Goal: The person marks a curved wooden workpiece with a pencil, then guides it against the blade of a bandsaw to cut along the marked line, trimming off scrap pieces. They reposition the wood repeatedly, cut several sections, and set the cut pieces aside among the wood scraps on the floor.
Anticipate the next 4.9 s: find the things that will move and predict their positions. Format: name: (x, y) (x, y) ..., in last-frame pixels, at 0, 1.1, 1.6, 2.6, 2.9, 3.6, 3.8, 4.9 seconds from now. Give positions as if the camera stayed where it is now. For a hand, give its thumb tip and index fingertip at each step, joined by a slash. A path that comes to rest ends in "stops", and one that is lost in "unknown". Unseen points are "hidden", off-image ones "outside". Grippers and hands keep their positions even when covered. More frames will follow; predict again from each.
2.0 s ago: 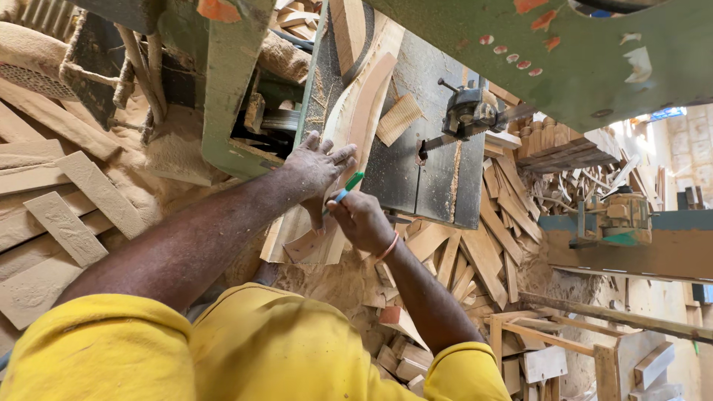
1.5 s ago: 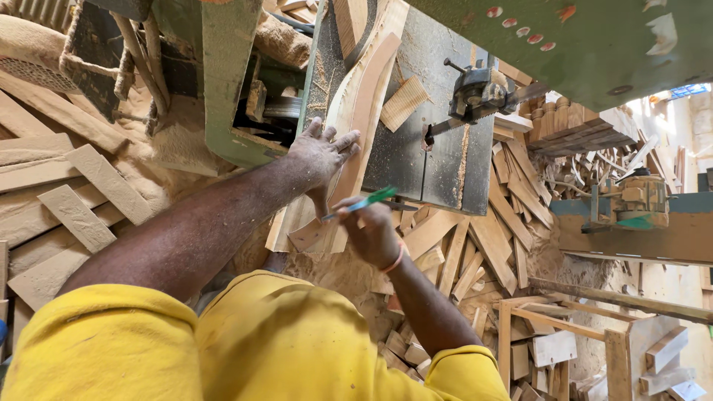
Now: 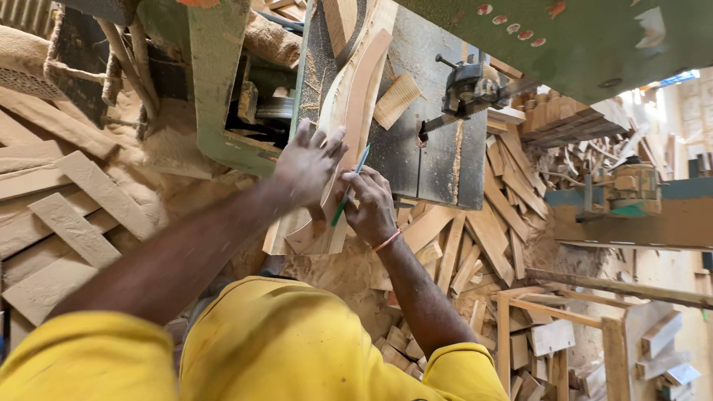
blue pen with green cap: (351, 185) (377, 180) (333, 196) (368, 128) (371, 116) (416, 138) (400, 204) (372, 250)
thin curved brown template: (352, 128) (361, 129) (367, 128) (362, 129) (362, 130) (360, 140) (354, 143) (85, 274)
left hand: (314, 230)/(343, 144) (347, 237)/(348, 206) (355, 257)/(348, 233) (344, 238)/(351, 207) (341, 238)/(349, 208) (342, 241)/(342, 220) (328, 252)/(331, 212) (199, 361)/(169, 354)
right hand: (343, 195)/(342, 175) (354, 182)/(340, 180) (319, 213)/(313, 208) (354, 132)/(359, 139) (356, 119)/(361, 126) (404, 126)/(402, 118) (392, 194)/(390, 185) (358, 242)/(356, 244)

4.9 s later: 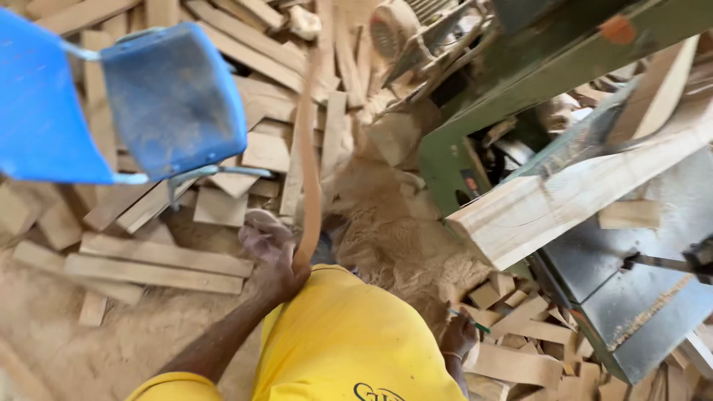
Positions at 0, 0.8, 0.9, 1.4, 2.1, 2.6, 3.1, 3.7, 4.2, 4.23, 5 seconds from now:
blue pen with green cap: (470, 322) (454, 289) (451, 290) (468, 343) (476, 376) outside (455, 375) (441, 351) outside outside hidden
thin curved brown template: (309, 156) (160, 125) (174, 134) hidden hidden hidden hidden hidden hidden hidden hidden
left hand: (302, 264)/(292, 242) (220, 161)/(201, 163) (221, 156)/(200, 158) (353, 238)/(354, 225) (450, 339)/(446, 337) (445, 351)/(454, 344) (434, 346)/(432, 343) (435, 339)/(438, 335) outside outside outside
right hand: (466, 304)/(460, 305) (452, 301)/(447, 294) (449, 308)/(448, 298) (447, 350)/(456, 343) (453, 356)/(458, 347) outside/(471, 390) outside/(469, 392) (447, 385)/(452, 360) outside outside outside

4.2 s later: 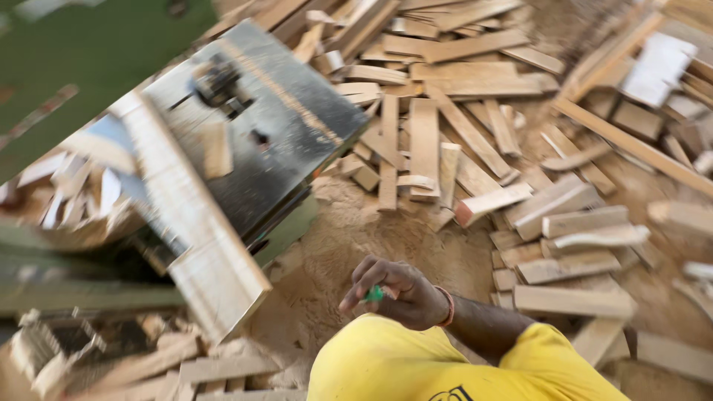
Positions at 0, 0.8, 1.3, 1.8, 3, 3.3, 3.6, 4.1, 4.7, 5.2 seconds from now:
long curved pale wooden workpiece: (191, 217) (191, 217) (191, 217) (191, 217) (191, 217) (191, 217) (182, 210) (237, 223) (318, 214) (333, 157)
left hand: (407, 324)/(401, 306) (454, 326)/(451, 313) (424, 333)/(419, 322) (409, 346)/(403, 337) outside (82, 345)/(107, 344) outside outside (231, 246)/(211, 235) (234, 206)/(194, 179)
right hand: (374, 305)/(365, 297) (450, 383)/(435, 374) unknown

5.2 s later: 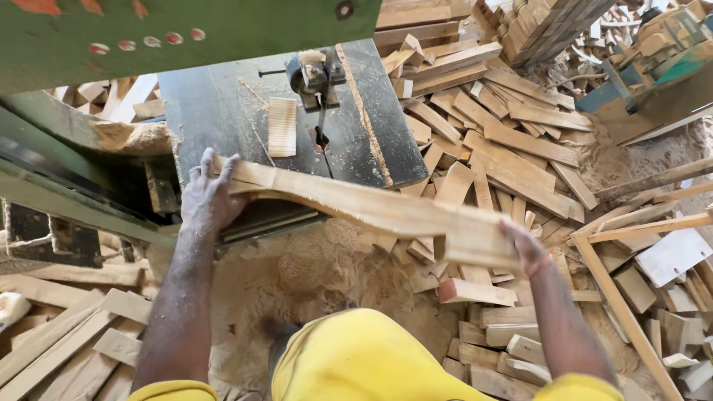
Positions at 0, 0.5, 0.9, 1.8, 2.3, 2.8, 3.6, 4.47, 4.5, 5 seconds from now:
long curved pale wooden workpiece: (373, 209) (369, 170) (371, 132) (373, 120) (375, 117) (376, 108) (416, 102) (395, 146) (397, 149) (395, 179)
short flared wooden offcut: hidden hidden hidden hidden hidden hidden (254, 134) (222, 115) (221, 114) (201, 101)
left hand: (255, 199)/(233, 155) (274, 202)/(238, 170) (284, 187)/(250, 159) (287, 184)/(250, 159) (282, 184)/(246, 159) (277, 179)/(239, 155) (250, 167)/(215, 141) (318, 184)/(308, 186) (317, 184)/(307, 187) (295, 177)/(291, 179)
right hand: (497, 223)/(495, 222) (373, 197)/(391, 147) (379, 156)/(381, 111) (378, 144)/(376, 103) (379, 140)/(372, 103) (374, 137)/(366, 98) (379, 154)/(368, 113) (418, 152)/(433, 118) (438, 139)/(458, 110) (479, 192)/(476, 184)

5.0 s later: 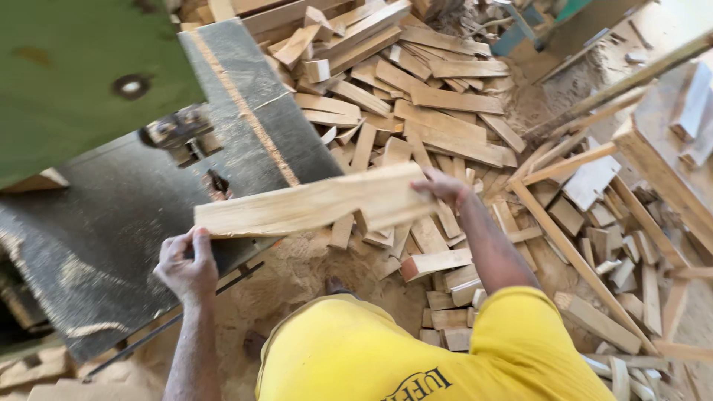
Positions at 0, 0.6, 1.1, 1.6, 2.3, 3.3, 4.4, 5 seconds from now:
long curved pale wooden workpiece: (317, 204) (325, 270) (320, 255) (316, 251) (312, 251) (309, 240) (298, 231) (293, 231)
left hand: (201, 230)/(198, 231) (262, 243)/(230, 224) (255, 223)/(236, 210) (253, 222)/(233, 211) (247, 217)/(227, 206) (237, 203)/(218, 194) (263, 219)/(245, 225) (255, 212)/(243, 227)
right hand: (410, 185)/(407, 174) (419, 310)/(407, 304) (398, 298)/(389, 285) (396, 291)/(388, 282) (390, 283)/(383, 275) (381, 270)/(377, 263) (358, 268)/(350, 265) (349, 267)/(343, 262)

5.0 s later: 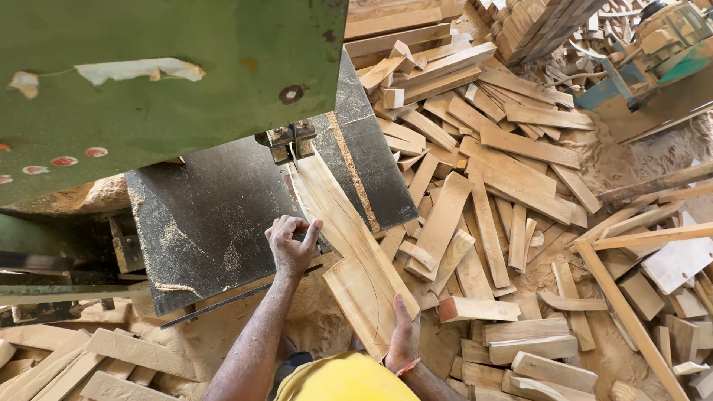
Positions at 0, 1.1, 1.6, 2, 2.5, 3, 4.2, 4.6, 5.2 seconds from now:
long curved pale wooden workpiece: (351, 247) (338, 244) (334, 241) (332, 240) (328, 234) (325, 232) (319, 218) (316, 220) (315, 213)
left hand: (321, 222)/(307, 233) (307, 211)/(293, 230) (301, 206)/(290, 224) (304, 265)/(289, 249) (322, 339)/(289, 251) (317, 329)/(285, 243) (318, 315)/(281, 233) (319, 300)/(280, 234) (327, 287)/(279, 232)
right hand: (399, 296)/(392, 289) (378, 291)/(383, 286) (371, 286)/(378, 283) (366, 282)/(371, 279) (360, 274)/(368, 273) (355, 268)/(356, 266) (344, 249)/(349, 250) (349, 251)/(372, 252) (342, 222)/(341, 203)

